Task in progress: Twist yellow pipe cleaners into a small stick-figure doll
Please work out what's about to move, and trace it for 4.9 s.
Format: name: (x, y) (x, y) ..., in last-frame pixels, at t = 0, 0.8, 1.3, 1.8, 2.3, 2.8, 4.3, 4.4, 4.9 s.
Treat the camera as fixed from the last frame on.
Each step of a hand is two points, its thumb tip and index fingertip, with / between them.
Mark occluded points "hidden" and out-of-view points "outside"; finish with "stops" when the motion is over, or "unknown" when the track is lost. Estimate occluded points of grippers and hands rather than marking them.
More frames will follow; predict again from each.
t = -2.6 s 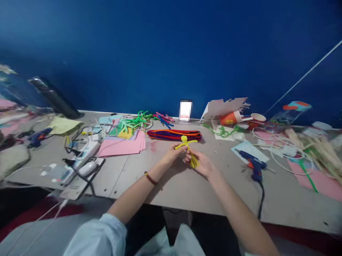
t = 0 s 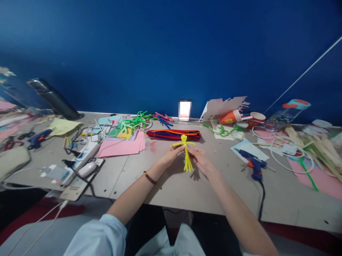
yellow pipe cleaner doll: (186, 149) (186, 149) (185, 149) (185, 150) (185, 150) (186, 150) (189, 147) (189, 146) (182, 142)

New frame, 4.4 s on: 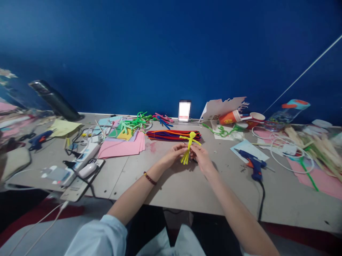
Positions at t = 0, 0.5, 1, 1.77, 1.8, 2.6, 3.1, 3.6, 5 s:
yellow pipe cleaner doll: (189, 146) (182, 143) (181, 144) (181, 146) (181, 146) (183, 146) (183, 146) (182, 145) (182, 150)
left hand: (188, 149)/(189, 147) (187, 150)/(185, 147) (184, 144)/(183, 146) (186, 146)/(183, 150) (186, 146)/(183, 150) (188, 149)/(184, 152) (185, 145)/(184, 148) (185, 145)/(184, 146) (187, 149)/(185, 150)
right hand: (189, 146)/(188, 147) (183, 151)/(186, 145) (188, 150)/(184, 146) (187, 149)/(186, 149) (187, 149)/(186, 149) (190, 148)/(186, 148) (186, 150)/(185, 150) (190, 147)/(190, 144) (190, 148)/(186, 147)

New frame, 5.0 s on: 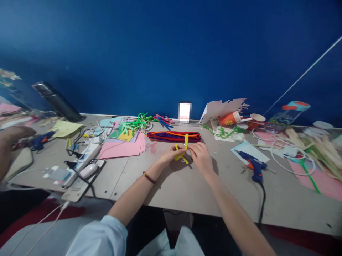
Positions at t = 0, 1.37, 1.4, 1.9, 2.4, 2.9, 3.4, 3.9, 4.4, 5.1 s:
yellow pipe cleaner doll: (182, 151) (181, 149) (181, 149) (184, 150) (179, 147) (182, 148) (189, 155) (187, 141) (189, 146) (185, 139)
long yellow pipe cleaner: hidden hidden hidden hidden hidden hidden hidden (195, 132) (198, 132) (217, 127)
left hand: (187, 150)/(185, 151) (186, 146)/(185, 150) (185, 146)/(185, 150) (188, 148)/(188, 151) (182, 144)/(180, 150) (187, 148)/(184, 153) (193, 152)/(192, 157) (187, 145)/(187, 145) (186, 147)/(187, 147) (186, 140)/(188, 142)
right hand: (190, 149)/(186, 148) (190, 148)/(188, 146) (191, 148)/(188, 146) (191, 147)/(190, 150) (204, 132)/(201, 131) (199, 136)/(197, 136) (199, 132)/(197, 132) (198, 129)/(197, 131) (201, 129)/(201, 130) (249, 112)/(249, 114)

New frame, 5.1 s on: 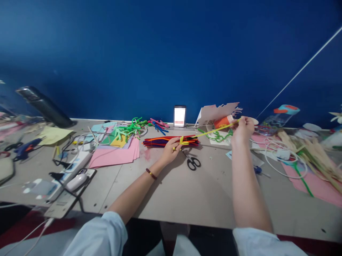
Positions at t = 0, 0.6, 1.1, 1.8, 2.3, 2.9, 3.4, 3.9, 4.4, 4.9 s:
long yellow pipe cleaner: (213, 131) (225, 123) (221, 154) (187, 134) hidden hidden hidden (227, 162) (228, 162) (223, 154)
right hand: (243, 116)/(243, 118) (269, 105)/(274, 97) (224, 111)/(226, 112) (189, 135)/(190, 135) (183, 141)/(184, 141) (181, 141)/(183, 142) stops

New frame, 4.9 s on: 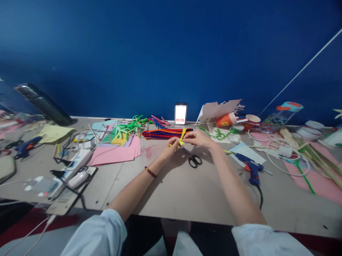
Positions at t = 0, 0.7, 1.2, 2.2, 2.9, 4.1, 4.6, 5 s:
yellow pipe cleaner doll: (181, 140) (180, 139) (178, 140) (162, 137) (170, 142) (165, 137) (149, 141) (149, 140)
long yellow pipe cleaner: (224, 151) (220, 151) (218, 150) (187, 139) (202, 158) (200, 145) (182, 145) (181, 145)
left hand: (182, 139)/(182, 145) (180, 138)/(179, 140) (180, 139)/(177, 142) (163, 134)/(162, 134) (173, 141)/(170, 141) (169, 134)/(167, 134) (151, 138)/(150, 138) (150, 138)/(149, 138)
right hand: (182, 140)/(184, 141) (181, 140)/(181, 140) (180, 140)/(183, 141) (209, 145)/(206, 148) (238, 181)/(236, 181) (235, 158)/(233, 158) (212, 152)/(211, 153) (211, 154)/(208, 151)

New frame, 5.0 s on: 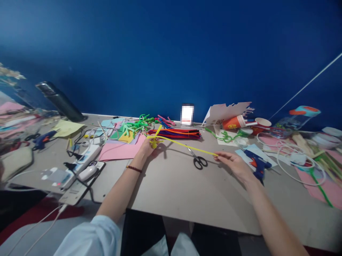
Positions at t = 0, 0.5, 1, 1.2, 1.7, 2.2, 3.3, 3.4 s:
right hand: (217, 156)/(214, 153) (215, 156)/(216, 155) (219, 156)/(218, 155) (220, 156)/(219, 156) (215, 158)/(217, 160) (214, 160)/(217, 161) (223, 165)/(223, 167) (225, 164)/(224, 166)

